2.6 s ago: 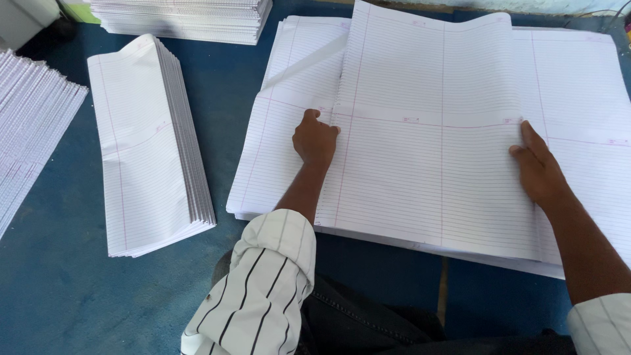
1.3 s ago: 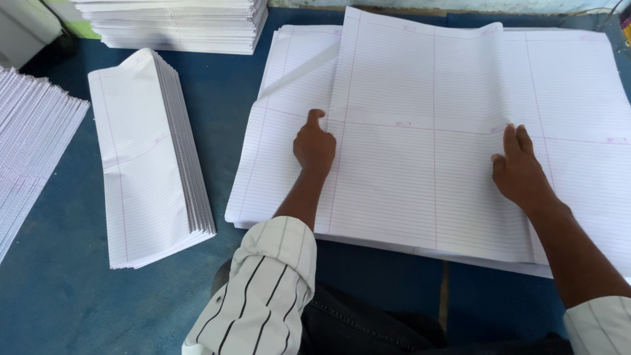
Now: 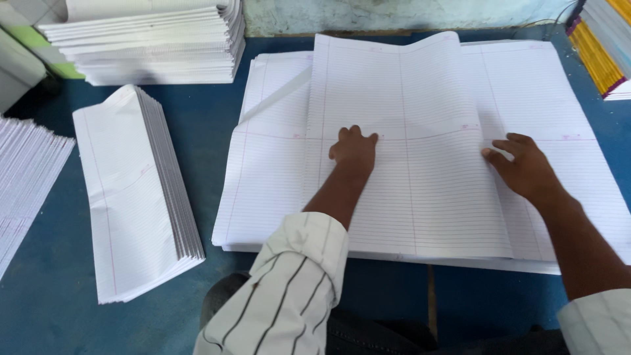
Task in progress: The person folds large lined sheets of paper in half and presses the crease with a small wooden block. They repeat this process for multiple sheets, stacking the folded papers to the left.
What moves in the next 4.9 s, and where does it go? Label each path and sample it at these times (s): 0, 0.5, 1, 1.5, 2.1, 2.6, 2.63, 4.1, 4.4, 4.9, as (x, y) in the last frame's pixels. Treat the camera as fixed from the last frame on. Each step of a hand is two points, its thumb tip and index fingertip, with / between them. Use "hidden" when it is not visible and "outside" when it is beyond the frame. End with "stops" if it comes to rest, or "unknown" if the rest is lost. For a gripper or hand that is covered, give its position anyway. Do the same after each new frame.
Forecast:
flat brown wooden block: hidden outside outside outside outside (518, 150) (513, 151) (483, 134) (479, 120) (476, 98)
left hand: (368, 160)/(374, 135) (370, 160)/(383, 143) (375, 183)/(376, 151) (386, 186)/(378, 149) (395, 196)/(378, 150) (395, 195)/(378, 150) (395, 195)/(379, 150) (395, 193)/(385, 143) stops
right hand: (484, 155)/(498, 146) (623, 176)/(628, 179) outside (630, 257)/outside outside (519, 159)/(511, 131) (515, 160)/(507, 134) (485, 141)/(482, 124) (479, 129)/(478, 113) (478, 108)/(477, 92)

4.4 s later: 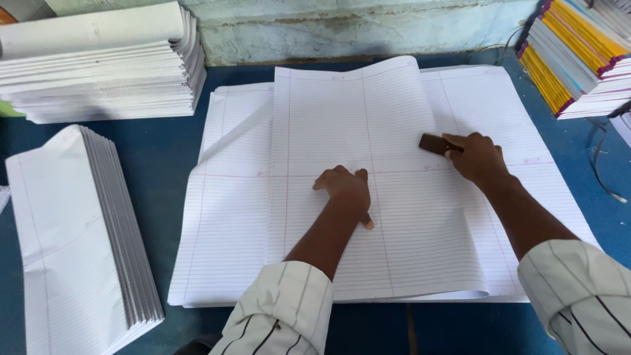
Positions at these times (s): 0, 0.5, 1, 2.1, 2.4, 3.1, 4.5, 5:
flat brown wooden block: (446, 147) (441, 124) (434, 104) (426, 80) (426, 86) (435, 122) (452, 184) (466, 215)
left hand: (368, 231)/(351, 174) (368, 233)/(353, 171) (367, 236)/(354, 170) (353, 222)/(348, 171) (358, 230)/(349, 171) (367, 226)/(352, 167) (364, 222)/(356, 193) (367, 221)/(356, 197)
right hand: (447, 154)/(445, 138) (444, 133)/(442, 116) (437, 112)/(437, 97) (427, 88)/(433, 72) (428, 96)/(432, 81) (436, 130)/(436, 113) (454, 188)/(447, 170) (470, 217)/(458, 197)

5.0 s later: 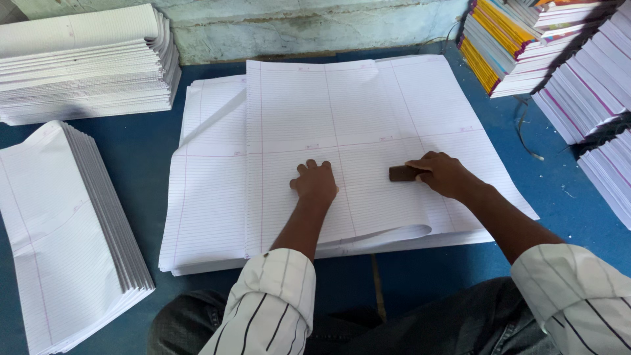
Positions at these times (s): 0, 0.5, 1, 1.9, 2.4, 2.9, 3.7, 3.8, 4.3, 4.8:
large folded lined paper sheet: (332, 151) (332, 151) (332, 150) (334, 150) (333, 149) (333, 149) (333, 147) (332, 147) (337, 148) (361, 147)
flat brown wooden block: (413, 174) (428, 197) (436, 212) (447, 218) (482, 167) (487, 171) (485, 180) stops
left hand: (335, 189)/(324, 171) (335, 190)/(324, 172) (335, 190)/(323, 171) (336, 189)/(323, 168) (335, 189)/(323, 170) (327, 188)/(314, 171) (249, 172)/(238, 171) (249, 174)/(241, 173) (254, 176)/(250, 172) (282, 173)/(278, 169)
right hand: (418, 178)/(408, 164) (432, 199)/(418, 186) (439, 211)/(422, 202) (449, 216)/(435, 209) (479, 172)/(478, 155) (490, 176)/(489, 165) (414, 167)/(425, 155) (410, 167)/(421, 156) (406, 161)/(417, 157) (426, 148)/(427, 146)

